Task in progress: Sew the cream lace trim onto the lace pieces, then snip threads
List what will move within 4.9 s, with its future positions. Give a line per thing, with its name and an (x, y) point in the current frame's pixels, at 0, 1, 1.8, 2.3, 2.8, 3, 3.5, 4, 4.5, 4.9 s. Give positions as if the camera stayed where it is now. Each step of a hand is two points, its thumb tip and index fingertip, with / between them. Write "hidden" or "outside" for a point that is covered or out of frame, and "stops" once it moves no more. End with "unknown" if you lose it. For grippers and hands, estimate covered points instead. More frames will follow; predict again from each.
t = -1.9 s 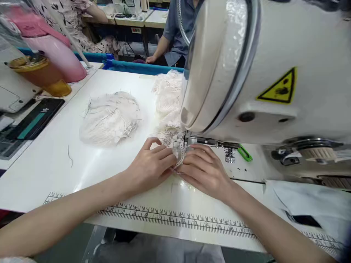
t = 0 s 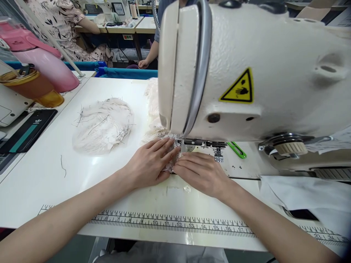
cream lace piece: (166, 148) (166, 145) (163, 140) (162, 139) (160, 138) (161, 138) (160, 136) (161, 135) (160, 133) (159, 132)
left hand: (171, 167)/(179, 148) (172, 168)/(182, 149) (171, 158)/(173, 153) (169, 155)/(173, 151) (170, 158)/(176, 148) (171, 158)/(177, 148) (172, 156)/(177, 146) stops
right hand: (181, 167)/(174, 170) (187, 159)/(182, 159) (183, 159)/(177, 162) (184, 157)/(176, 156) (185, 154)/(180, 152) (186, 154)/(179, 149) (189, 151)/(181, 144) (183, 156)/(179, 149) (183, 156)/(177, 148) (182, 155)/(176, 146)

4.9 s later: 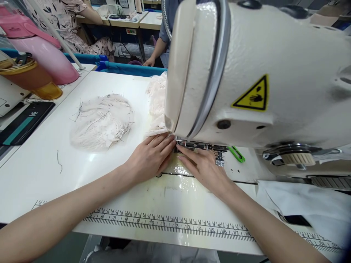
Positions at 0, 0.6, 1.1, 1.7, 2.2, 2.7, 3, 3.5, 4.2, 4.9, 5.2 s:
cream lace piece: (103, 122) (103, 122) (103, 122) (100, 119) (1, 104) outside outside outside (165, 185) (168, 178) (168, 180)
left hand: (171, 156)/(175, 145) (172, 155)/(175, 143) (111, 133)/(113, 136) (108, 136)/(112, 138) outside unknown
right hand: (182, 156)/(176, 147) (185, 154)/(184, 150) (186, 157)/(187, 151) (186, 157)/(187, 148) (187, 154)/(188, 150) (189, 155)/(187, 147) (187, 154)/(187, 148) (191, 149)/(188, 146) (195, 156)/(183, 152) (192, 154)/(179, 147) (192, 155)/(181, 148)

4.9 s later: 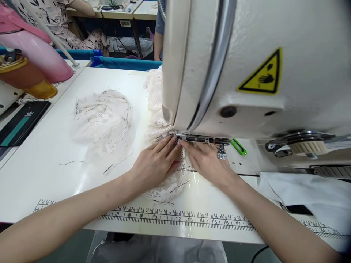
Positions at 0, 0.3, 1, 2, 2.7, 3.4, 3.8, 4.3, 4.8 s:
cream lace piece: (169, 174) (170, 175) (171, 174) (175, 158) (170, 151) (169, 149) (168, 147) (166, 144) (166, 142)
left hand: (181, 161)/(183, 145) (181, 160)/(182, 145) (182, 159)/(183, 146) (179, 172)/(174, 172) (170, 165)/(176, 164) (173, 165)/(182, 160) (172, 165)/(179, 161) (162, 161)/(170, 155) (166, 156)/(170, 151)
right hand: (192, 149)/(179, 142) (193, 149)/(181, 143) (201, 151)/(189, 151) (188, 169)/(187, 171) (186, 164)/(182, 165) (190, 158)/(185, 158) (187, 161)/(183, 161) (181, 161)/(174, 162) (181, 158)/(174, 159)

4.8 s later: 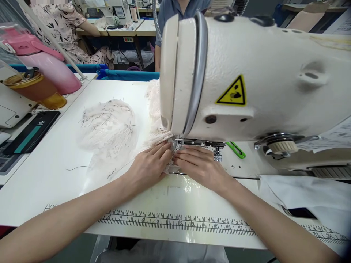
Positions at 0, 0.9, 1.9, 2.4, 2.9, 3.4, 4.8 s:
left hand: (167, 160)/(170, 156) (173, 163)/(180, 152) (164, 158)/(174, 150) (165, 159)/(176, 151) (170, 161)/(177, 149) (174, 160)/(178, 148) (169, 158)/(176, 150)
right hand: (182, 162)/(174, 163) (188, 156)/(181, 154) (185, 157)/(176, 159) (183, 158)/(177, 160) (183, 157)/(177, 159) (186, 155)/(180, 155) (181, 159)/(175, 161)

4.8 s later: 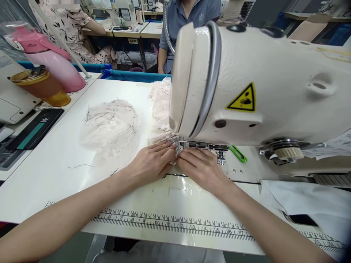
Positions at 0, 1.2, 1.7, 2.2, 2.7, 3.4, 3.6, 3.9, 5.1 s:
cream lace piece: (167, 144) (166, 141) (166, 139) (165, 138) (164, 140) (165, 137) (164, 136) (164, 136) (164, 140)
left hand: (171, 159)/(178, 152) (174, 161)/(180, 150) (176, 160)/(181, 149) (176, 159)/(181, 149) (175, 161)/(180, 150) (175, 158)/(178, 147) (175, 158)/(177, 146) (175, 159)/(177, 148) (112, 175)/(117, 169)
right hand: (183, 161)/(177, 163) (184, 160)/(178, 160) (188, 156)/(181, 155) (188, 152)/(184, 151) (185, 163)/(181, 156) (183, 161)/(180, 149) stops

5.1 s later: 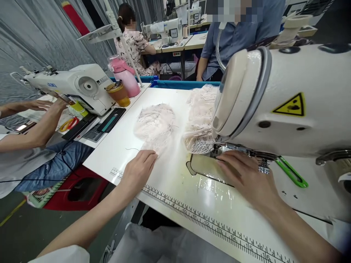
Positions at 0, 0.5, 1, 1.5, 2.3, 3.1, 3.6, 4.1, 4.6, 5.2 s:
cream lace piece: (155, 142) (155, 163) (187, 160) (197, 161) (205, 165) (203, 162) (203, 161) (201, 158) (205, 151) (204, 151)
left hand: (155, 160)/(158, 157) (143, 148)/(144, 151) (169, 155)/(173, 142) (196, 191)/(207, 184) (212, 170)/(219, 159) (209, 165)/(218, 155) (207, 162)/(216, 153) (183, 183)/(190, 177) (197, 156)/(200, 163) (201, 163)/(216, 159)

